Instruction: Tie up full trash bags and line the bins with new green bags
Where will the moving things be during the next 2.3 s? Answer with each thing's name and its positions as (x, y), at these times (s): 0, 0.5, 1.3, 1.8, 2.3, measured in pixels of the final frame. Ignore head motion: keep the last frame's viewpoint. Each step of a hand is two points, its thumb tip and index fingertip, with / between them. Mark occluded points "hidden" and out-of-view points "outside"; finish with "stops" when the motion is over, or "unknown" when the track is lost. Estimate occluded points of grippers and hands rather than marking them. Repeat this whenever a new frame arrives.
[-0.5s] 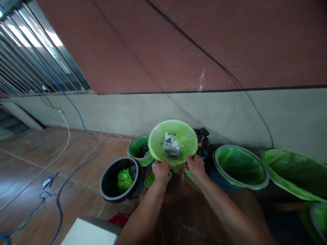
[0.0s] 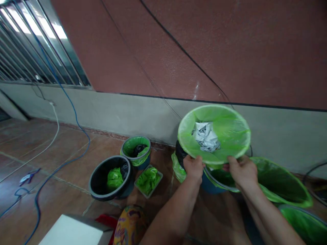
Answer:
pale green-lined bin with crumpled paper: (214, 135) (170, 145) (192, 199) (208, 213) (177, 174)
left hand: (199, 157)/(200, 156) (164, 163)/(165, 165) (178, 230)/(180, 233) (191, 226)/(191, 228) (167, 190)/(168, 192)
right hand: (226, 157)/(227, 158) (182, 160)/(183, 161) unknown

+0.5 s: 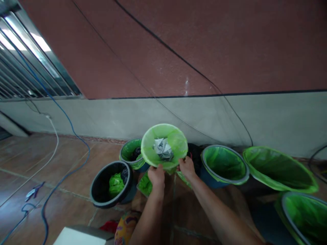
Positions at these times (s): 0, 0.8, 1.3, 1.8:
pale green-lined bin with crumpled paper: (165, 146) (191, 200) (209, 211) (177, 174)
left hand: (161, 165)/(162, 166) (180, 232)/(183, 234) (195, 225)/(195, 228) (169, 191)/(170, 192)

